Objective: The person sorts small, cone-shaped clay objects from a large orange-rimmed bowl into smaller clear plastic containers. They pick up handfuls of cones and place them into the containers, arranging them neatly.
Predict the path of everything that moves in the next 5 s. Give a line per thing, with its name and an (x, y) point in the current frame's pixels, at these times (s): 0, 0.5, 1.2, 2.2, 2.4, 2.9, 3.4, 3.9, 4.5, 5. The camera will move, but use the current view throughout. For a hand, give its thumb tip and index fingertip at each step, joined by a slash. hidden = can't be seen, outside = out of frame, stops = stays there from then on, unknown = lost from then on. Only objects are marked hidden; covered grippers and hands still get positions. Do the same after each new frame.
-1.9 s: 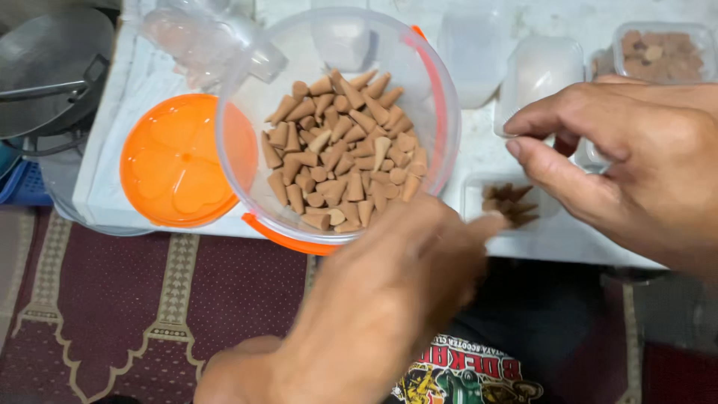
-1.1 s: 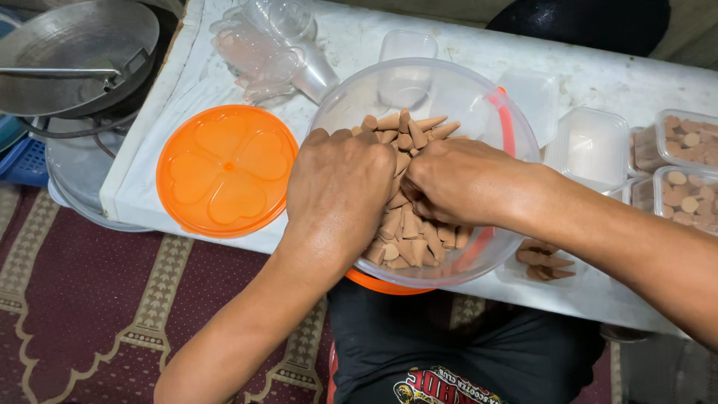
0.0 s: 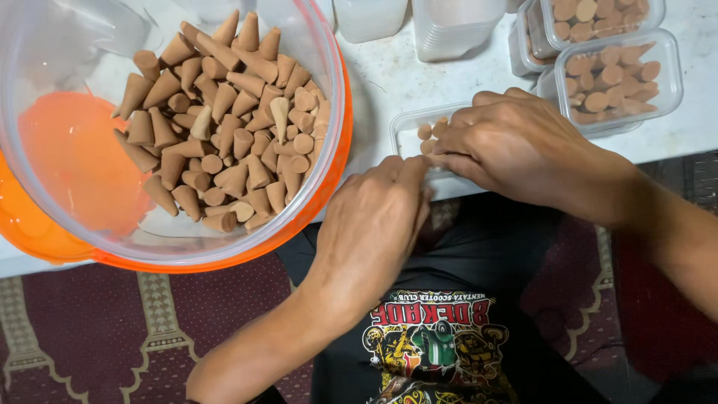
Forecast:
small clear plastic container: (434, 140) (435, 140) (443, 141) (443, 157) (443, 157) (443, 157) (443, 157) (443, 157) (422, 152) (418, 151)
brown clay cone: hidden hidden hidden hidden hidden hidden (223, 163) (430, 134) hidden hidden
left hand: (419, 193)/(417, 180) (422, 188)/(405, 180) (420, 184)/(414, 183) (153, 118)/(163, 131) (151, 121)/(154, 138) (160, 128)/(162, 139) (123, 107)/(135, 93) (360, 163)/(374, 147) (403, 185)/(389, 136) (405, 185)/(391, 135)
right hand: (433, 160)/(423, 136) (435, 154)/(459, 163) (492, 140)/(492, 138) (241, 143)/(271, 145) (265, 132)/(273, 138) (265, 174)/(274, 165) (240, 168)/(258, 161) (443, 135)/(444, 125) (439, 157)/(425, 141) (433, 147)/(425, 140)

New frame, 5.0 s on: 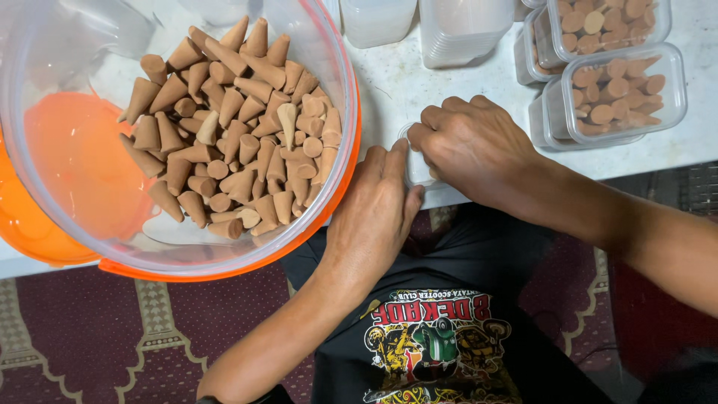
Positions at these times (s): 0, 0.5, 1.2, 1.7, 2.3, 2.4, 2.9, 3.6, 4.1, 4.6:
small clear plastic container: (430, 155) (448, 159) (448, 159) (448, 159) (448, 159) (448, 159) (448, 159) (448, 159) (448, 159) (452, 148)
brown clay cone: hidden hidden hidden hidden hidden hidden hidden (360, 106) (463, 143) (457, 147)
left hand: (417, 188)/(404, 140) (442, 255)/(458, 197) (112, 118)/(128, 149) (120, 129)/(143, 139) (142, 153)/(146, 169) (140, 154)/(145, 167) (140, 144)/(144, 170) (219, 209)/(219, 183) (440, 184)/(429, 179) (418, 137)/(417, 136)
right hand: (443, 151)/(435, 144) (449, 99)/(435, 88) (240, 129)/(246, 145) (261, 118)/(248, 130) (284, 204)/(286, 199) (284, 201)/(283, 200) (255, 198)/(253, 201) (361, 109)/(347, 96) (477, 144)/(466, 132) (469, 145)/(460, 136)

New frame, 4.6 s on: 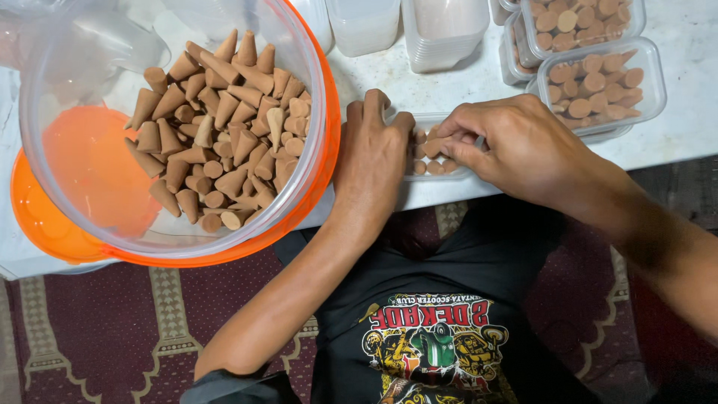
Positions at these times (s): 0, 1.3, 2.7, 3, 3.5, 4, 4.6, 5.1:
small clear plastic container: (435, 149) (412, 154) (421, 157) (421, 157) (421, 157) (414, 152) (417, 155) (430, 157)
brown clay cone: hidden hidden hidden hidden (411, 124) (404, 173) hidden hidden
left hand: (401, 139)/(400, 138) (378, 157)/(392, 120) (17, 176)/(5, 128) (47, 186)/(40, 129) (307, 145)/(311, 112) (386, 197)/(391, 155) (391, 194)/(390, 166) (409, 178)/(377, 130)
right hand: (445, 145)/(438, 137) (408, 154)/(418, 157) (189, 162)/(196, 168) (173, 169)/(200, 154) (421, 127)/(412, 109) (409, 173)/(404, 172) (414, 171)/(411, 172) (472, 144)/(465, 132)

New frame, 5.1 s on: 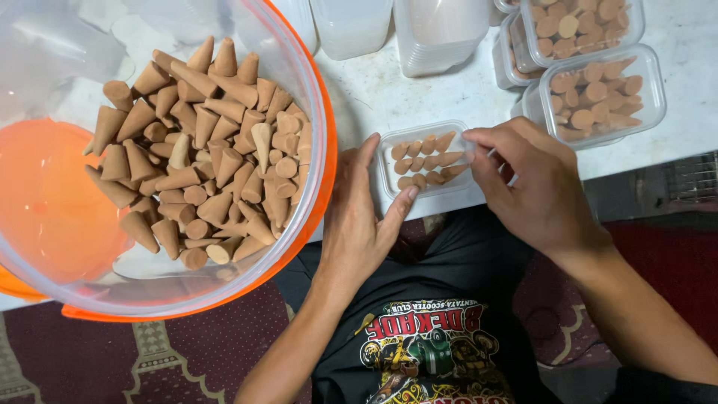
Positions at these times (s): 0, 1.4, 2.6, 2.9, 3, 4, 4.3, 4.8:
small clear plastic container: (426, 163) (424, 166) (413, 175) (413, 175) (413, 175) (413, 175) (413, 175) (404, 171)
brown clay cone: hidden hidden hidden hidden hidden (283, 117) (432, 144) (390, 162)
left hand: (409, 189)/(373, 139) (376, 165)/(366, 134) (5, 196)/(15, 160) (49, 160)/(76, 164) (43, 147)/(63, 134) (90, 237)/(95, 173) (386, 288)/(414, 244) (392, 214)/(361, 161)
right hand: (474, 152)/(466, 138) (480, 159)/(473, 142) (178, 175)/(165, 165) (241, 146)/(242, 157) (232, 153)/(234, 164) (310, 157)/(267, 110) (425, 155)/(429, 132) (392, 163)/(398, 164)

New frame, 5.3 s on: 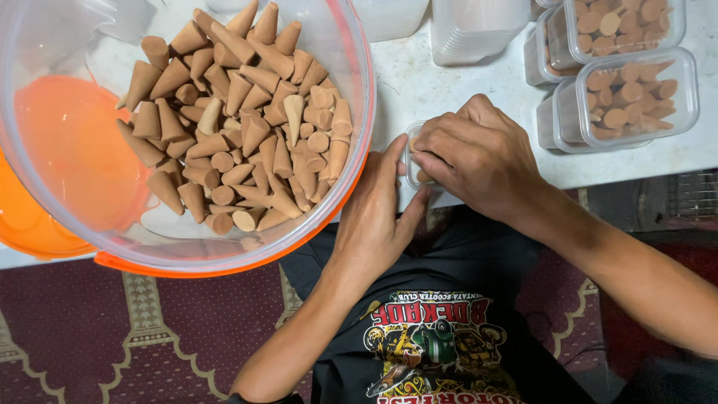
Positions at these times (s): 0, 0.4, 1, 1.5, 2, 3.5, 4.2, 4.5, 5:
small clear plastic container: (432, 157) (435, 155) (435, 155) (446, 167) (446, 167) (446, 167) (437, 157) (431, 160) (428, 158)
left hand: (425, 191)/(402, 137) (427, 191)/(403, 136) (426, 197)/(398, 136) (428, 310)/(427, 241) (100, 190)/(95, 177) (356, 188)/(383, 146) (436, 197)/(414, 117) (440, 194)/(419, 109) (436, 196)/(418, 110)
right hand: (413, 142)/(424, 151) (421, 145)/(426, 144) (430, 142)/(431, 145) (435, 65)/(430, 65) (239, 170)/(242, 178) (476, 128)/(458, 114) (430, 156)/(426, 157) stops

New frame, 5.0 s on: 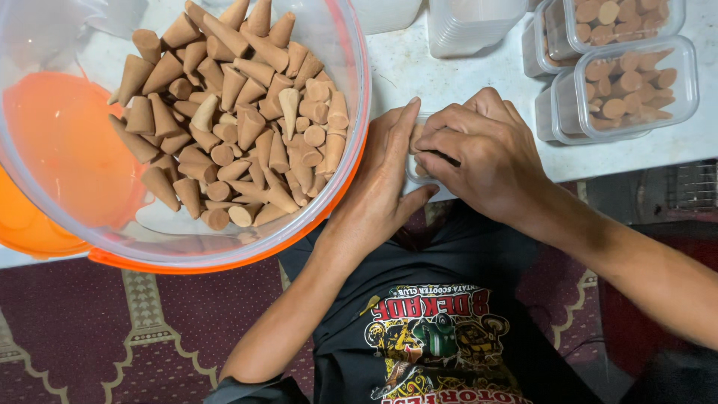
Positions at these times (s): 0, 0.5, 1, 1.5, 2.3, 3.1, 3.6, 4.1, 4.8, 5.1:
small clear plastic container: (426, 151) (440, 153) (440, 153) (440, 153) (440, 153) (440, 153) (440, 135) (437, 141) (426, 151) (426, 151)
brown clay cone: (217, 218) (217, 218) hidden hidden (240, 170) hidden hidden hidden hidden hidden
left hand: (435, 190)/(415, 103) (447, 252)/(431, 152) outside outside/(27, 117) (147, 206)/(141, 150) (457, 219)/(475, 195) (411, 184)/(411, 129) (411, 187)/(411, 130) (422, 250)/(420, 189) (121, 242)/(77, 176)
right hand: (422, 150)/(419, 147) (438, 128)/(451, 122) (175, 177)/(165, 169) (217, 209)/(217, 216) (245, 177)/(221, 176) (451, 161)/(445, 152) (408, 157)/(412, 161) (435, 154)/(419, 142) (439, 125)/(442, 124) (268, 149)/(230, 139)

